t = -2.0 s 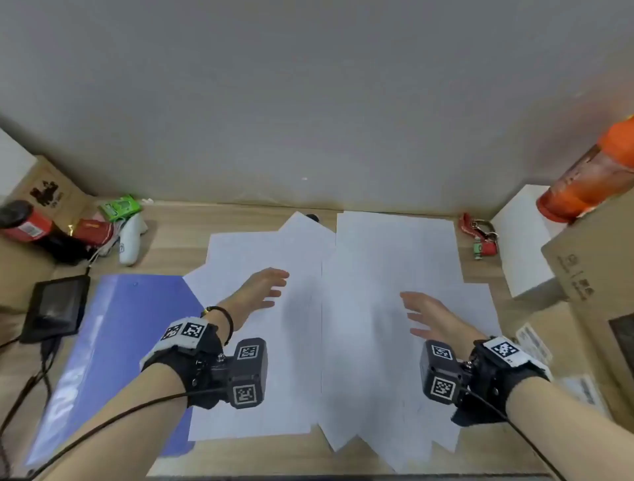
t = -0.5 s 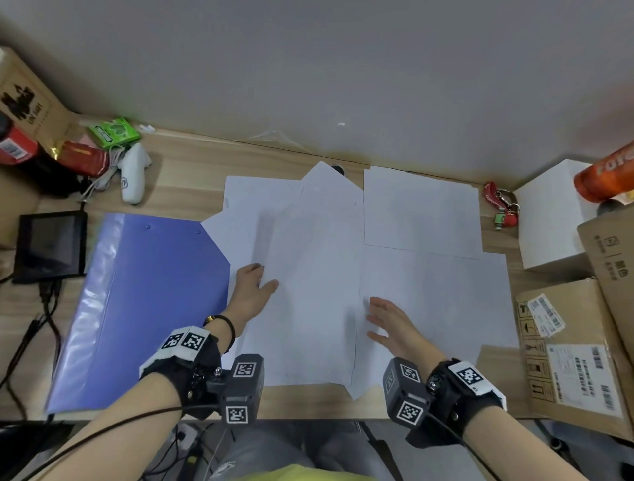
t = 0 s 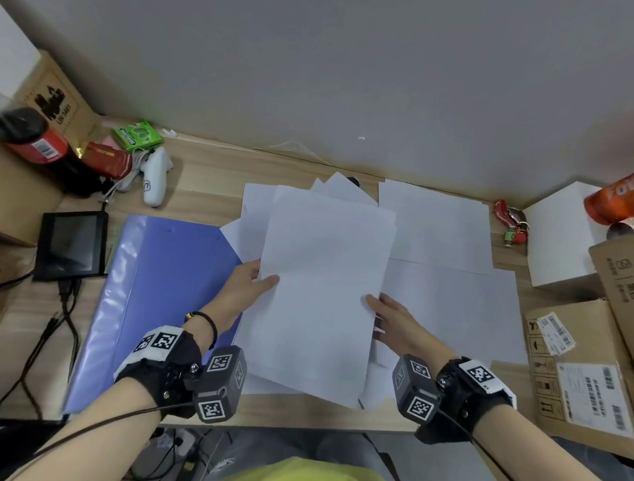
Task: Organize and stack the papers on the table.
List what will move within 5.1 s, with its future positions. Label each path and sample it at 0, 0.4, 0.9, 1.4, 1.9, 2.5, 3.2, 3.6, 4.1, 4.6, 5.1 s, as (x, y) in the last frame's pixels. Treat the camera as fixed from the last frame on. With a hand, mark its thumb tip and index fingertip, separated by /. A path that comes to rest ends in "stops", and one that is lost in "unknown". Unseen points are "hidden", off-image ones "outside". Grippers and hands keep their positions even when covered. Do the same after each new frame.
stack of white paper sheets: (319, 293) (311, 293) (304, 309) (283, 305) (311, 297) (298, 307) (370, 207) (356, 277) (382, 276) (388, 318) (374, 324)
left hand: (278, 274)/(282, 264) (234, 287)/(232, 270) (240, 279)/(230, 292) (247, 300)/(242, 284) (233, 288)/(238, 281) (264, 307)/(265, 294) (298, 227)/(298, 209) (305, 287)/(306, 269) (289, 308)/(287, 282) (307, 323)/(311, 297) (286, 300)/(272, 283)
right hand: (363, 297)/(359, 296) (379, 307)/(379, 305) (371, 293)/(363, 297) (341, 276)/(337, 283) (371, 285)/(372, 282) (334, 305)/(336, 297) (412, 228)/(404, 207) (382, 298)/(378, 280) (408, 282)/(400, 283) (420, 321)/(414, 316) (405, 327)/(399, 323)

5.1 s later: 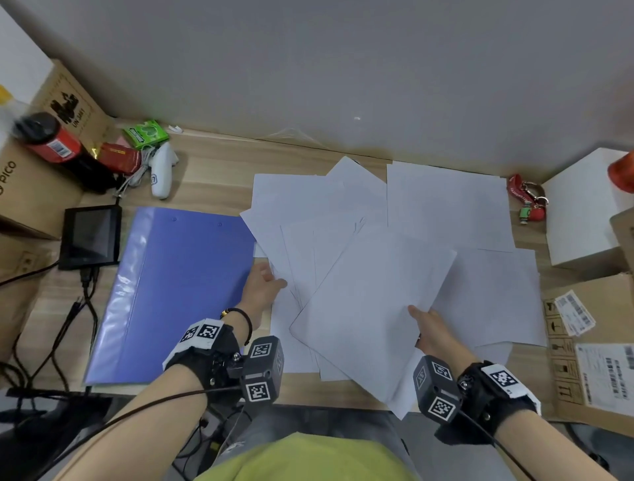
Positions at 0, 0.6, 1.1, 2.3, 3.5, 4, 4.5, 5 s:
stack of white paper sheets: (374, 305) (379, 309) (378, 313) (321, 317) (371, 185) (365, 210) (361, 234) (355, 234)
left hand: (285, 283)/(272, 267) (309, 256)/(309, 258) (304, 186)/(311, 197) (281, 265)/(283, 256) (305, 213)/(302, 196) (307, 218)/(299, 195) (310, 231)/(307, 212) (318, 255)/(309, 241)
right hand: (408, 308)/(402, 305) (413, 312)/(408, 307) (413, 315)/(413, 311) (376, 259)/(362, 260) (416, 241)/(412, 210) (406, 237)/(406, 220) (410, 261)/(405, 235) (380, 271)/(390, 264)

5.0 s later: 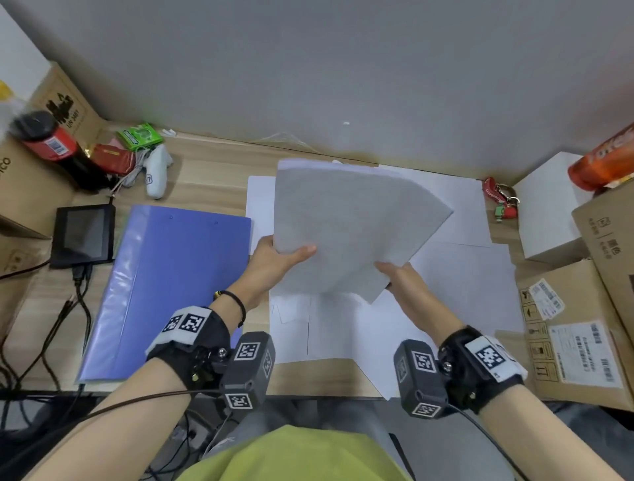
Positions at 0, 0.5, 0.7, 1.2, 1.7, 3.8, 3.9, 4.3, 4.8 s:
stack of white paper sheets: (349, 226) (362, 235) (390, 272) (393, 301) (382, 273) (362, 281) (364, 289) (333, 283) (325, 269)
left hand: (316, 244)/(306, 233) (304, 245)/(307, 231) (272, 257)/(267, 242) (285, 272)/(284, 254) (286, 261)/(274, 237) unknown
right hand: (373, 261)/(381, 256) (387, 264)/(389, 262) (413, 285)/(413, 277) (413, 311)/(421, 314) (401, 287)/(402, 286) (387, 286)/(393, 286) (384, 284)/(390, 287) (388, 291)/(385, 303) (390, 293)/(388, 281)

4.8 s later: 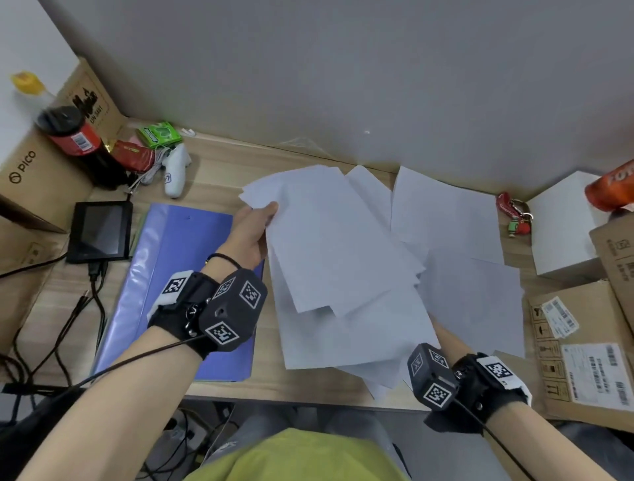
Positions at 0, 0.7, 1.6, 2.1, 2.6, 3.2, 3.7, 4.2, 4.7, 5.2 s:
stack of white paper sheets: (342, 278) (340, 314) (373, 299) (388, 283) (364, 261) (352, 261) (337, 269) (369, 160) (387, 172) (374, 207)
left hand: (278, 209)/(280, 201) (305, 275)/(297, 262) (286, 237)/(286, 237) (265, 193)/(265, 186) (289, 255)/(293, 248) (276, 242)/(270, 229) (292, 250)/(287, 239) (322, 198)/(312, 181) (333, 211)/(323, 200) (330, 224)/(325, 203)
right hand: (406, 305)/(404, 292) (368, 320)/(387, 332) (422, 328)/(426, 331) (415, 307)/(421, 316) (394, 282)/(401, 296) (395, 288)/(396, 295) (382, 298)/(374, 292) (426, 240)/(419, 235) (419, 258)/(411, 239) (415, 254)/(410, 229)

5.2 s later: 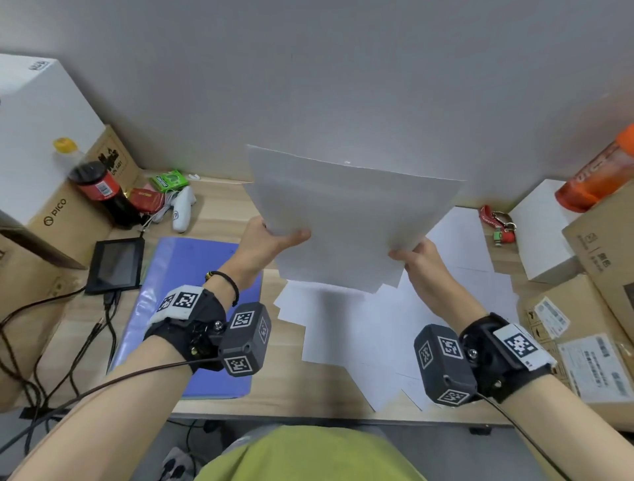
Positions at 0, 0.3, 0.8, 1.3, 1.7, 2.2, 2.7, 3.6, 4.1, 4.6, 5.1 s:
stack of white paper sheets: (347, 218) (341, 248) (342, 249) (343, 244) (343, 246) (359, 183) (335, 253) (223, 283) (222, 275) stops
loose bunch of white paper sheets: (362, 332) (362, 332) (362, 332) (362, 332) (362, 332) (362, 332) (362, 332) (362, 332) (362, 332) (347, 253) (362, 256)
left hand: (310, 234)/(304, 217) (316, 240)/(312, 223) (312, 254)/(308, 232) (300, 263)/(305, 248) (293, 274)/(302, 258) (293, 230)/(308, 212) (284, 268)/(290, 253) (234, 287)/(240, 263) (323, 313)/(331, 293) (310, 297)/(310, 293) (338, 309)/(330, 293)
right hand: (389, 258)/(381, 235) (387, 277)/(376, 253) (388, 272)/(377, 253) (378, 262)/(376, 250) (379, 278)/(374, 257) (391, 240)/(387, 216) (376, 273)/(369, 280) (352, 321)/(346, 315) (393, 332)/(384, 326) (396, 320)/(390, 311) (376, 321)/(369, 313)

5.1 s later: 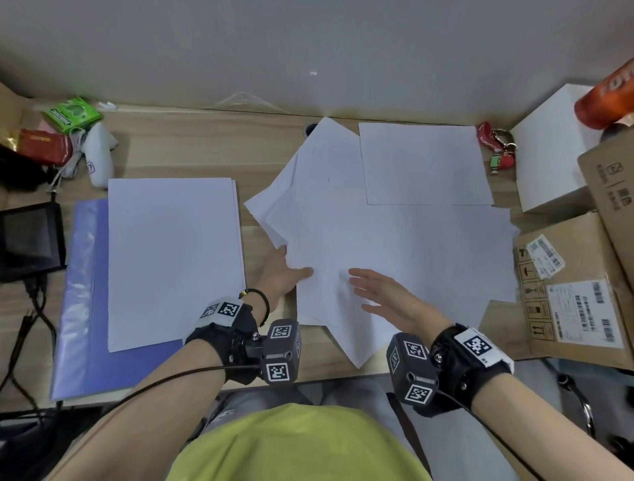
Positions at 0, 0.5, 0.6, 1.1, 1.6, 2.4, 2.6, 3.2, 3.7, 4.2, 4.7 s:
loose bunch of white paper sheets: (332, 243) (279, 266) (259, 278) (103, 264) (233, 287) (275, 293) (260, 298) (310, 294) (295, 294) (299, 302) (305, 300)
left hand: (313, 270)/(302, 251) (296, 237)/(286, 215) (298, 226)/(285, 200) (261, 177)/(256, 125) (209, 288)/(200, 260) (228, 286)/(222, 258) (244, 294)/(237, 265) (236, 284)/(224, 257) (262, 297)/(254, 269) (244, 271)/(251, 276) (242, 268)/(245, 256)
right hand: (356, 281)/(348, 271) (373, 272)/(367, 270) (367, 273)/(361, 272) (339, 252)/(327, 270) (339, 255)/(353, 258) (379, 273)/(392, 280) (359, 253)/(337, 271) (413, 284)/(427, 282) (365, 274)/(381, 269) (379, 285)/(385, 283) (398, 290)/(404, 287)

